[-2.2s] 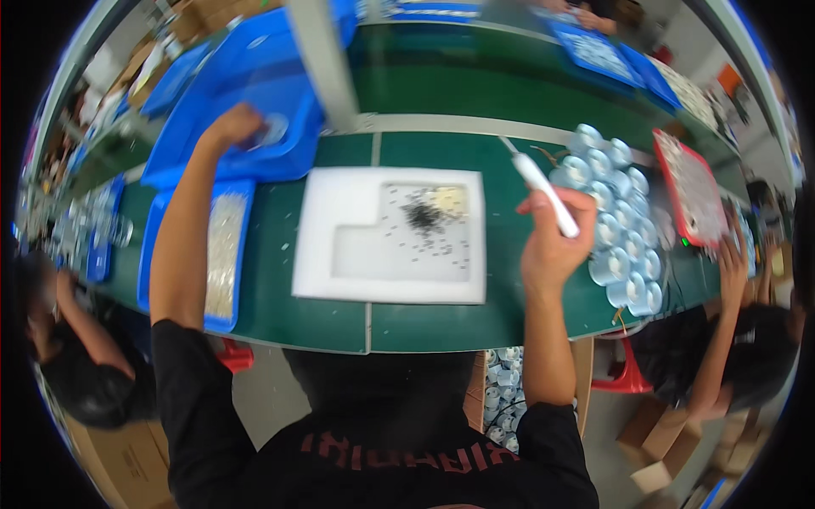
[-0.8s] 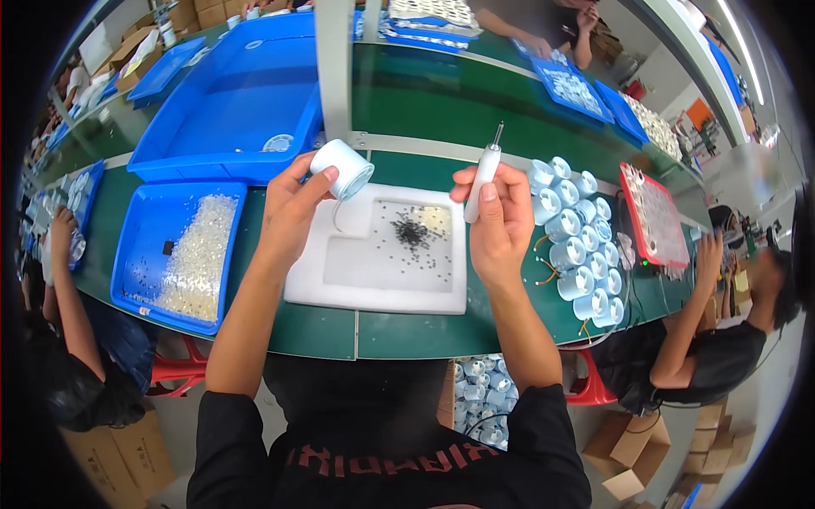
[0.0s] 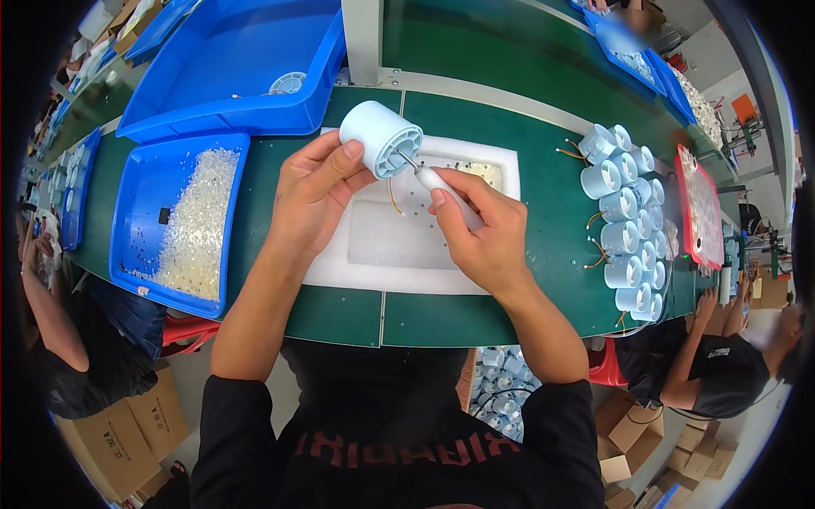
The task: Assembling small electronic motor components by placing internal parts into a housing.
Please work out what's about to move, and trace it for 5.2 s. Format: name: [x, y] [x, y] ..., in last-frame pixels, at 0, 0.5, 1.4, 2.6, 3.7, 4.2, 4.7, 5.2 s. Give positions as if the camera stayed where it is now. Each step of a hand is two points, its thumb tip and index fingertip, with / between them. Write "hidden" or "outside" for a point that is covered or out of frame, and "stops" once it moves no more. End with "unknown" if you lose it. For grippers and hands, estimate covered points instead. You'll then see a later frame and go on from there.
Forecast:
white pen-shaped tool with metal tip: [443, 193] [441, 193] [438, 194] [419, 204] [458, 229] [444, 235] [573, 154] [613, 168]
light blue motor housing with wire: [381, 139] [380, 141] [379, 141] [400, 163] [411, 170] [408, 168] [383, 123] [251, 91]
light blue motor housing with wire: [600, 179] [600, 179] [600, 179] [600, 179] [600, 179] [600, 179] [600, 179] [596, 160]
left hand: [354, 141]/[371, 127] [351, 141]/[369, 129] [348, 140]/[365, 127] [386, 181]/[381, 147] [393, 195]/[402, 128] [395, 192]/[384, 117] [367, 153]/[343, 76] [268, 67]/[248, 73]
right hand: [439, 195]/[438, 174] [433, 198]/[435, 176] [430, 200]/[433, 178] [424, 210]/[418, 209] [431, 232]/[412, 189] [435, 229]/[421, 187] [561, 156]/[569, 150] [598, 156]/[614, 163]

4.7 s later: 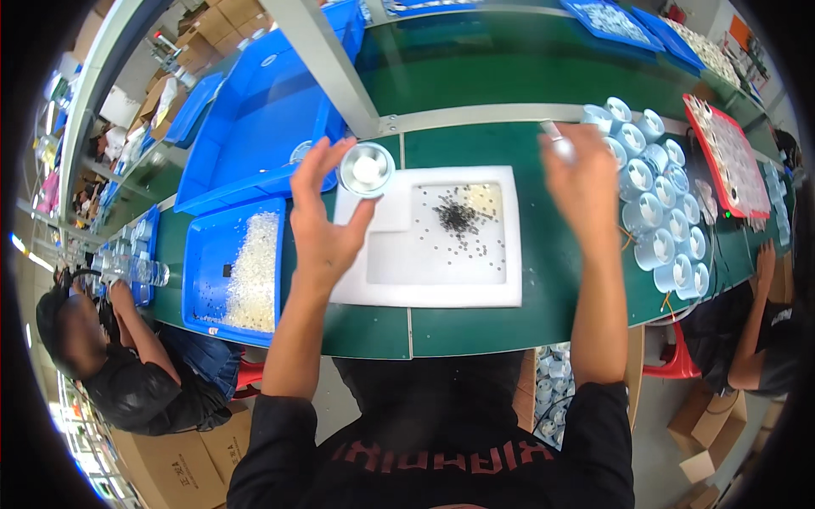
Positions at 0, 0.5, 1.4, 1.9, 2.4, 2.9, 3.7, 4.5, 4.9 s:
white pen-shaped tool with metal tip: [560, 145] [616, 146] [523, 170] [517, 161] [528, 172] [517, 179] [518, 184] [516, 187] [511, 190]
light blue motor housing with wire: [367, 169] [280, 161] stops
light blue motor housing with wire: [611, 155] [594, 143] [367, 188] [367, 188] [370, 189] [370, 190] hidden [370, 190] [407, 254]
left hand: [370, 195]/[325, 142] [290, 139]/[276, 145] [388, 203]/[362, 170] [382, 199]/[365, 162] stops
right hand: [549, 150]/[556, 142] [596, 138]/[617, 140] [529, 136]/[499, 133] [491, 186]/[496, 182] [495, 191]/[510, 184] [493, 196]/[504, 191] [496, 208]/[501, 206] [499, 214]/[501, 193] [492, 220]/[494, 192]

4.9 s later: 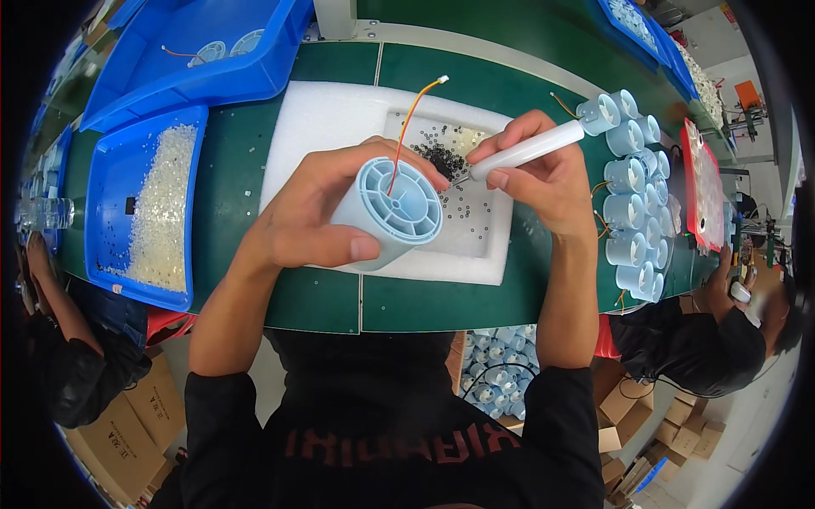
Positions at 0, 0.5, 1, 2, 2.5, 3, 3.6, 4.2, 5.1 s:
white pen-shaped tool with metal tip: [525, 150] [528, 153] [524, 160] [522, 137] [522, 134] [525, 128] [532, 133] [505, 163] [499, 173]
light blue motor housing with wire: [388, 213] [359, 168] [349, 154] [366, 176] [370, 184] [376, 198] [369, 162] [344, 118] [339, 95]
left hand: [372, 247]/[423, 179] [352, 192]/[405, 134] [332, 175]/[395, 123] [366, 209]/[401, 148] [374, 223]/[406, 154] [380, 257]/[414, 171] [384, 211]/[387, 127] [347, 123]/[338, 88] [319, 94]/[322, 76]
right hand: [492, 178]/[503, 145] [493, 183]/[505, 145] [490, 188]/[502, 152] [491, 158]/[500, 133] [493, 151]/[502, 129] [497, 136]/[504, 125] [494, 139]/[505, 140] [458, 178]/[478, 174] [473, 192]/[479, 171]

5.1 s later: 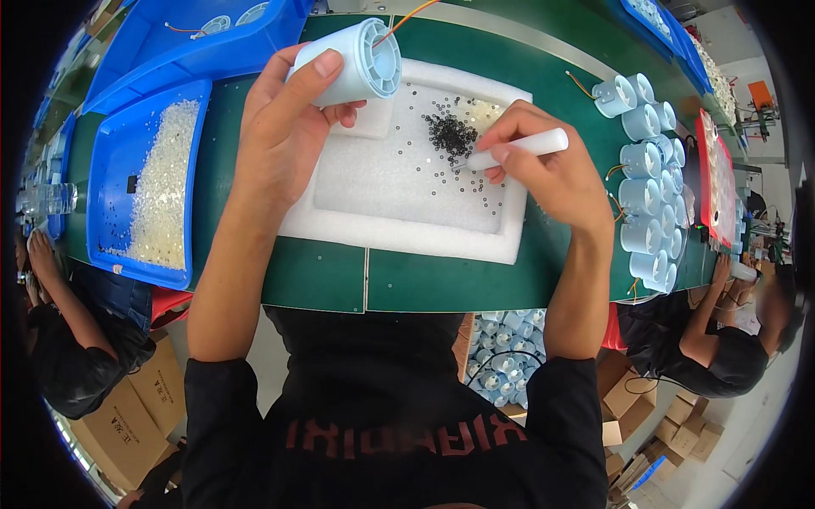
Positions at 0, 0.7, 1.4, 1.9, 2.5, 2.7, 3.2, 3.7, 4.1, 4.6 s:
white pen-shaped tool with metal tip: [516, 149] [517, 152] [471, 128] [436, 120] [434, 141] [440, 148] [477, 203] [575, 114] [618, 108] [604, 106]
light blue motor housing with wire: [349, 62] [344, 58] [380, 81] [383, 82] [392, 87] [388, 82] [417, 109] [408, 81] outside [267, 1]
light blue motor housing with wire: [614, 97] [614, 97] [614, 97] [614, 97] [614, 97] [614, 97] [614, 97] [614, 97] [610, 94] [550, 69]
left hand: [327, 58]/[331, 45] [309, 44]/[335, 33] [350, 68]/[369, 69] [367, 79]/[371, 76] [372, 93]/[373, 78] [370, 92]/[355, 63] [393, 138]/[407, 60] [375, 112]/[384, 23] outside outside
right hand: [488, 167]/[495, 146] [516, 167]/[508, 145] [477, 136]/[479, 115] [450, 146]/[451, 117] [433, 151]/[440, 112] [427, 160]/[427, 121] [446, 180]/[423, 120] [558, 94]/[559, 69] [609, 103]/[620, 98] [578, 81]/[569, 82]

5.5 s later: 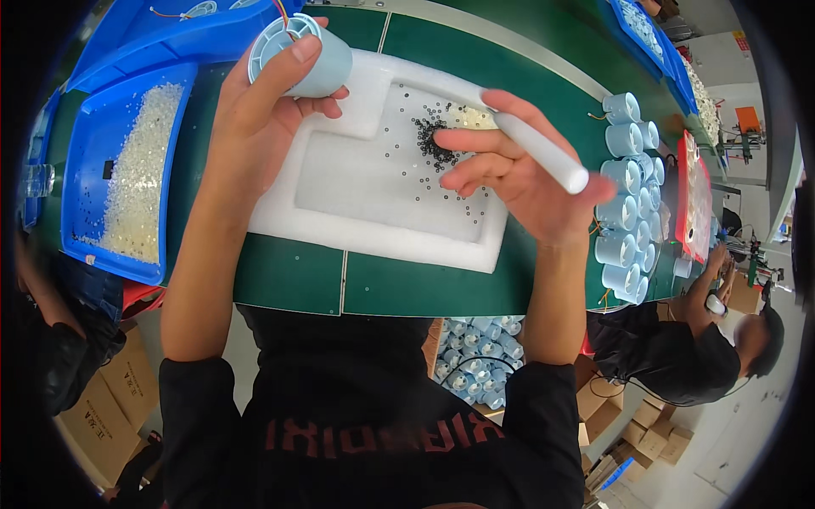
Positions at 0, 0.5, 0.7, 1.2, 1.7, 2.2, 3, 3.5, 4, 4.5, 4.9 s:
white pen-shaped tool with metal tip: [540, 151] [502, 169] [499, 169] [482, 171] [507, 171] [486, 179] [494, 174] [497, 178] [483, 151] [511, 150] [498, 152]
light blue motor housing with wire: [301, 57] [301, 64] [303, 74] [302, 75] [307, 80] [302, 70] [325, 57] [363, 67] [373, 77] [362, 76] [369, 77]
left hand: [308, 38]/[327, 28] [316, 63]/[339, 28] [257, 130]/[314, 33] [336, 57]/[343, 29] [297, 89]/[335, 29] [337, 59]/[331, 19] [273, 98]/[306, 24] [352, 73]/[354, 44] [341, 63]/[366, 60] [332, 61]/[362, 69] [335, 62]/[361, 68]
right hand: [560, 148]/[495, 79] [449, 152]/[464, 157] [439, 158]/[463, 165] [428, 162]/[454, 165] [449, 157]/[472, 172] [432, 175]/[466, 169] [495, 180]/[500, 155] [501, 184]/[489, 166] [476, 171]/[473, 141] [543, 148]/[485, 125] [507, 167]/[484, 132]

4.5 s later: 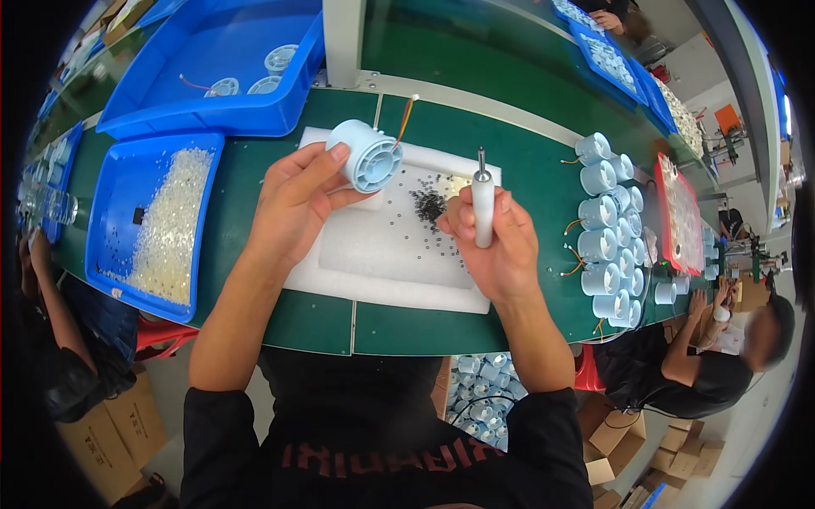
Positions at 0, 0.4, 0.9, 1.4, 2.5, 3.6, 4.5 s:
white pen-shaped tool with metal tip: [483, 206] [472, 209] [451, 213] [428, 214] [416, 214] hidden [447, 261]
light blue motor housing with wire: [363, 155] [369, 156] [370, 157] [366, 146] [374, 157] [412, 171] [412, 198]
left hand: [339, 143]/[363, 148] [342, 144]/[362, 147] [347, 148]/[362, 144] [343, 151]/[357, 132] [344, 164]/[357, 139] [400, 194]/[393, 151] [393, 214]/[403, 137]
right hand: [508, 201]/[461, 188] [479, 220]/[460, 194] [455, 223]/[447, 196] [437, 220]/[423, 210] [428, 223]/[416, 213] [443, 214]/[440, 210] [423, 246]/[408, 212]

